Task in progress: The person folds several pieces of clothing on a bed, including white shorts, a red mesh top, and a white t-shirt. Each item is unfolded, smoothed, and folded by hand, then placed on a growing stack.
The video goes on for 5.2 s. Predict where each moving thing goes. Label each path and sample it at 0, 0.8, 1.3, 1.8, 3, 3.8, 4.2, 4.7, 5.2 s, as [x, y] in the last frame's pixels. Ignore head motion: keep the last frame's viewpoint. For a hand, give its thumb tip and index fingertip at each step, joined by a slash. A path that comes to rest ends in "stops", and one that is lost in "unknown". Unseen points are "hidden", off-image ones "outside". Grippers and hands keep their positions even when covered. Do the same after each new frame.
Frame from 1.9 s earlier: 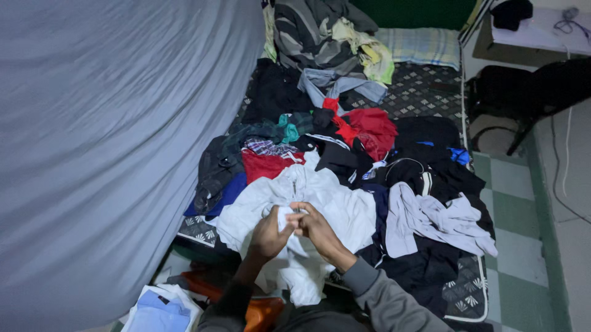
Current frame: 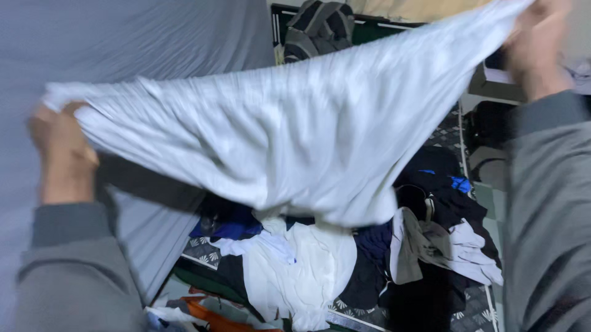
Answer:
white elastic-waist shorts: [295, 138] [293, 160] [291, 195] [293, 174] [306, 213] [298, 199] [283, 225] [273, 226] [287, 194]
left hand: [83, 98]/[74, 83] [137, 112]/[140, 112] [137, 101]/[148, 116] [82, 129]/[94, 133] [187, 133]/[191, 128] [293, 147]/[285, 125] [267, 152]/[279, 137] [262, 142]/[272, 129] [203, 139]/[207, 130]
right hand: [505, 19]/[500, 16] [487, 80]/[486, 79] [449, 81]/[439, 83] [486, 92]/[487, 89] [426, 94]/[422, 101] [296, 156]/[286, 145] [330, 139]/[315, 144] [321, 256]/[321, 233] [357, 158]/[348, 144]

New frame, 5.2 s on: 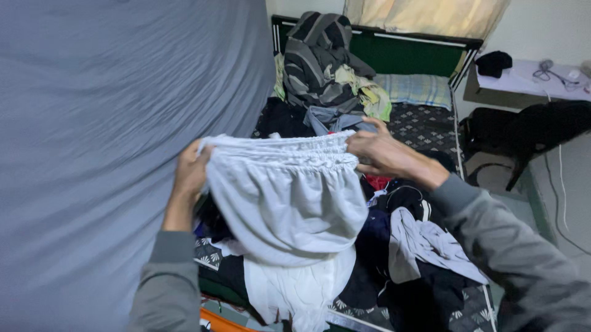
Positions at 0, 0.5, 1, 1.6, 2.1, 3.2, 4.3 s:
white elastic-waist shorts: [288, 198] [303, 181] [309, 193] [303, 174] [295, 187] [308, 186] [316, 226]
left hand: [205, 145]/[210, 137] [222, 114]/[234, 113] [219, 116]/[221, 96] [229, 128]/[227, 116] [222, 111]/[227, 103] [227, 122]/[239, 118] [264, 184]/[264, 177]
right hand: [356, 163]/[348, 149] [376, 111]/[367, 98] [377, 86]/[363, 86] [385, 101]/[367, 84] [362, 133]/[358, 101] [380, 105]/[367, 87] [358, 175]/[349, 177]

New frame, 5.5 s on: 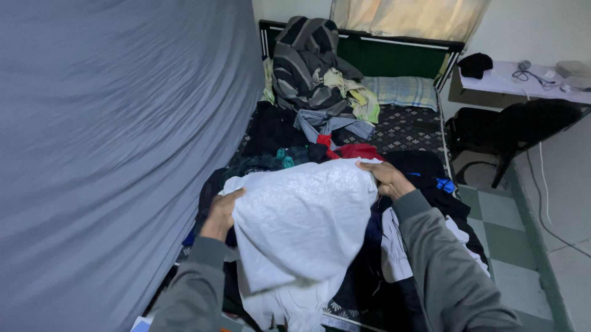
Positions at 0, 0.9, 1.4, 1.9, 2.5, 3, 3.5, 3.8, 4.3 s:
white elastic-waist shorts: [303, 221] [315, 194] [309, 193] [308, 211] [302, 196] [302, 244] [295, 253] [295, 259] [297, 254]
left hand: [243, 190]/[244, 191] [247, 172]/[244, 147] [237, 167]/[234, 150] [250, 179]/[241, 173] [250, 231]/[255, 214] [264, 284]/[265, 262] [280, 243]/[275, 228] [272, 236]/[270, 239] [267, 262]/[247, 262]
right hand: [360, 164]/[358, 168] [386, 147]/[391, 119] [386, 160]/[382, 139] [371, 172]/[374, 166] [361, 212]/[356, 202] [348, 265]/[343, 258] [310, 239]/[311, 224] [312, 233]/[315, 234] [295, 254]/[296, 243]

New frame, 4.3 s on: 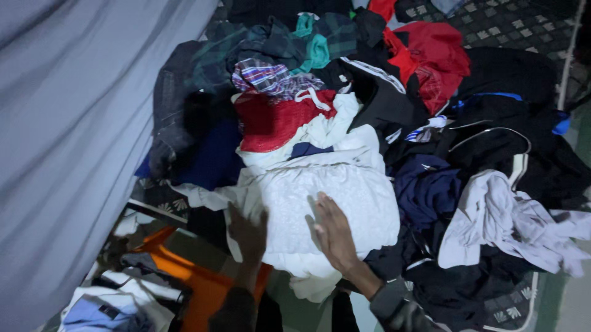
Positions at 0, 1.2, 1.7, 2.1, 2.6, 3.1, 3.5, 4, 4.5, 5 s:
white elastic-waist shorts: [319, 207] [347, 193] [352, 176] [374, 188] [364, 200] outside outside outside outside outside
left hand: [267, 206]/[233, 202] [334, 202]/[334, 197] [350, 215]/[325, 200] [384, 222]/[356, 202] [368, 207]/[345, 199] [354, 270]/[342, 232] [340, 304]/[318, 258] outside/[252, 314] outside outside
right hand: [318, 218]/[322, 195] [362, 211]/[377, 189] [354, 212]/[363, 196] [361, 233]/[357, 218] [377, 240]/[373, 224] [371, 262]/[352, 214] [369, 233]/[346, 252] [307, 251]/[311, 232] [230, 313]/[230, 304] outside

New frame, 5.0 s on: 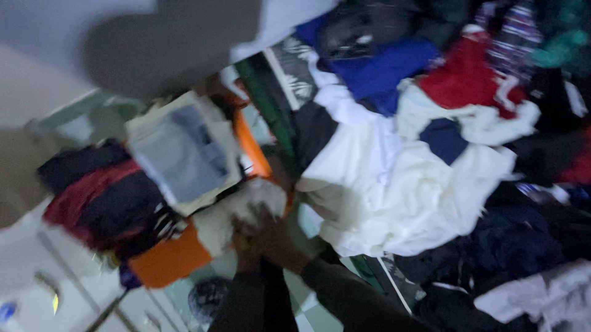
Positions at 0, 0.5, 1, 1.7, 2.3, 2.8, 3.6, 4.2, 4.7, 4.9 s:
white elastic-waist shorts: [238, 214] [249, 216] [284, 227] [284, 227] hidden hidden hidden hidden hidden hidden
red mesh tank top: [469, 78] [469, 78] [469, 78] [462, 127] [429, 233] [516, 260] [561, 265] [559, 266] [582, 259] [556, 261]
left hand: [236, 230]/[244, 222] [242, 222]/[253, 219] [269, 225]/[265, 223] [462, 182]/[448, 165] outside unknown
right hand: [256, 243]/[245, 229] [257, 242]/[251, 227] [425, 162]/[424, 153] [491, 188]/[478, 178] outside outside unknown

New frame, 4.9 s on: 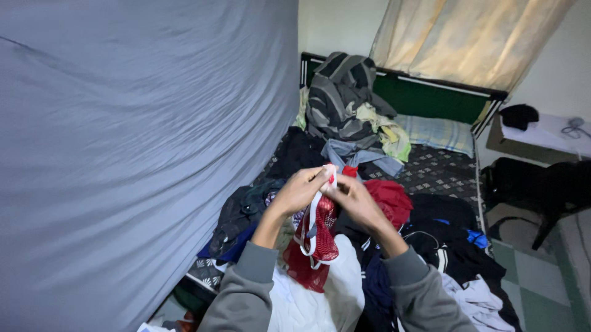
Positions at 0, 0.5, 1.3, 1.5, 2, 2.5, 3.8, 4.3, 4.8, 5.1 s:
red mesh tank top: [312, 235] [303, 244] [315, 236] [321, 234] [319, 237] [313, 215] [310, 209] [314, 208] [311, 209] [310, 214]
left hand: [329, 171]/[335, 175] [291, 190]/[301, 179] [269, 227]/[278, 232] [293, 226]/[305, 231] [277, 190]/[282, 190] [250, 150]/[261, 153] [260, 164]/[258, 150] [260, 153]/[256, 144] [255, 152]/[255, 147] [261, 151]/[269, 149]
right hand: [323, 188]/[317, 186] [312, 191]/[303, 162] [308, 170]/[302, 177] [328, 159]/[307, 166] [386, 174]/[354, 182] [407, 153]/[371, 154] [379, 158]/[378, 143] [373, 154]/[374, 139] [377, 147]/[375, 150] [378, 145]/[374, 157]

